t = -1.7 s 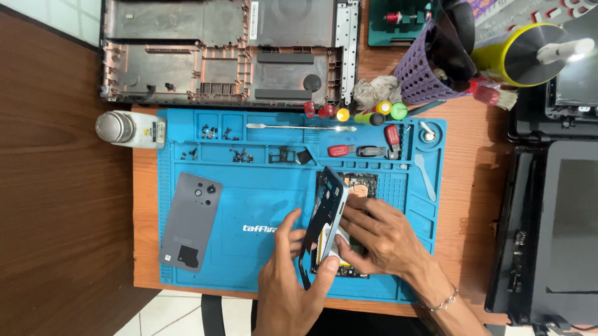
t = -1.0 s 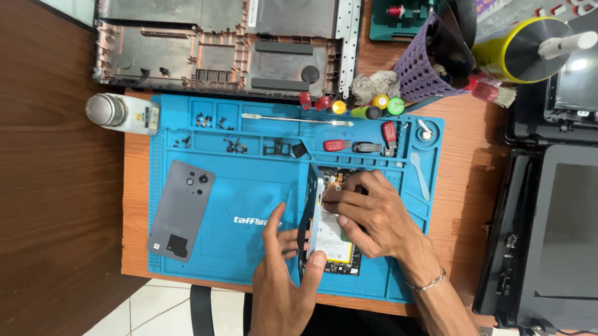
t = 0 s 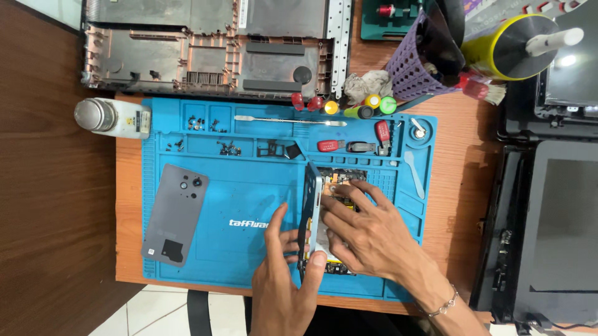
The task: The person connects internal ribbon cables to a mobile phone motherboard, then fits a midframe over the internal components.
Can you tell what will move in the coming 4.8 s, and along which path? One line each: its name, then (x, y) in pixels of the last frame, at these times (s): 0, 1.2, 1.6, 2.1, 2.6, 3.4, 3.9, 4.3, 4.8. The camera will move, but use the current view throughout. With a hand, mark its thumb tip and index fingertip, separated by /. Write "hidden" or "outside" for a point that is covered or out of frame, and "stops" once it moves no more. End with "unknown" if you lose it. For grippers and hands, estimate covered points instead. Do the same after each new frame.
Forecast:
left hand: (319, 252)/(281, 207) (319, 246)/(296, 211) stops
right hand: (333, 235)/(332, 218) (341, 248)/(334, 229) (361, 235)/(343, 218) (362, 217)/(344, 191) (363, 222)/(343, 192) (367, 222)/(344, 188) (369, 223)/(350, 194) (364, 216)/(345, 181) (360, 213)/(345, 177)

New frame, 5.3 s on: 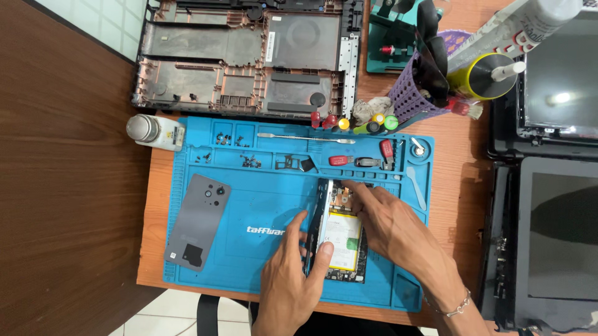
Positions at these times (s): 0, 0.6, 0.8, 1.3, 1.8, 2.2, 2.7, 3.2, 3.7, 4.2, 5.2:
right hand: (362, 216)/(348, 179) (375, 234)/(342, 195) (379, 230)/(338, 199) (375, 226)/(334, 195) (372, 230)/(334, 194) (366, 230)/(336, 193) (368, 233)/(338, 190) (378, 229)/(333, 179) (368, 219)/(338, 177) (371, 221)/(342, 172) (366, 222)/(348, 170)

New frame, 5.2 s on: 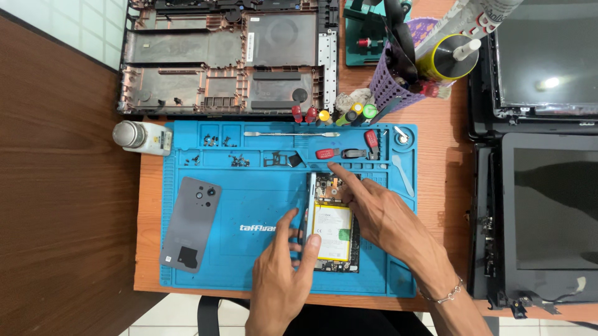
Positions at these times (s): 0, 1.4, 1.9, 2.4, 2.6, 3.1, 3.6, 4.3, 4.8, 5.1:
phone midframe with light blue rim: (309, 222) (283, 216) stops
left hand: (315, 238)/(295, 208) (350, 210)/(350, 189) (353, 203)/(352, 182) (352, 202)/(349, 178) (351, 200)/(352, 179) (350, 203)/(346, 171) (343, 207)/(336, 172) (314, 211)/(319, 192) (316, 214)/(323, 187) (315, 214)/(320, 195)
right hand: (357, 211)/(336, 161) (357, 218)/(359, 166) (358, 217)/(363, 164) (359, 214)/(365, 162) (359, 216)/(364, 165) (357, 216)/(361, 165) (355, 216)/(358, 167) (350, 215)/(349, 177) (352, 218)/(349, 201) (353, 221)/(348, 202)

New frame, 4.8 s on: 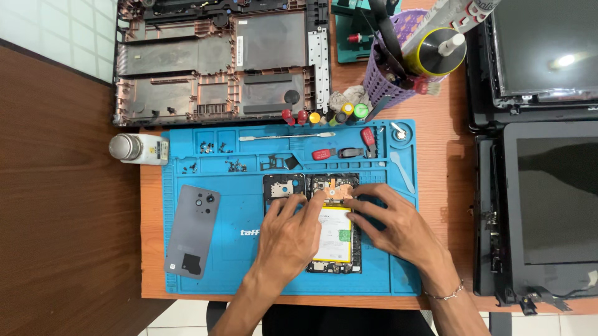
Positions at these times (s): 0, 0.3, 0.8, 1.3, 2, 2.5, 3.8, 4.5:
phone midframe with light blue rim: (284, 218) (284, 218) (284, 218) (284, 218) (285, 223) (283, 227) (304, 223) (299, 223)
left hand: (316, 218)/(320, 192) (313, 219)/(317, 200) (290, 225)/(292, 204) (293, 225)/(294, 204) (268, 245)/(252, 230) (261, 248)/(249, 231) (309, 249)/(294, 231) (301, 249)/(287, 231)
right hand: (352, 220)/(348, 203) (353, 223)/(346, 205) (353, 221)/(344, 199) (353, 228)/(342, 202) (373, 233)/(346, 206) (374, 228)/(351, 208) (372, 240)/(345, 203) (343, 202)/(356, 198)

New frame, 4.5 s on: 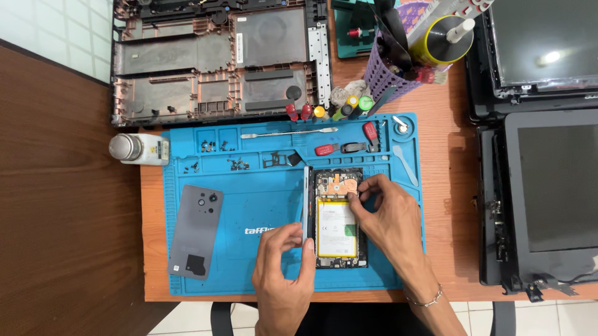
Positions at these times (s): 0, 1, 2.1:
phone midframe with light blue rim: (306, 218) (341, 221) (348, 230)
left hand: (310, 244)/(296, 226) (370, 251)/(364, 227) (326, 204)/(322, 217)
right hand: (350, 195)/(363, 191) (363, 203)/(368, 183) (369, 197)/(357, 196)

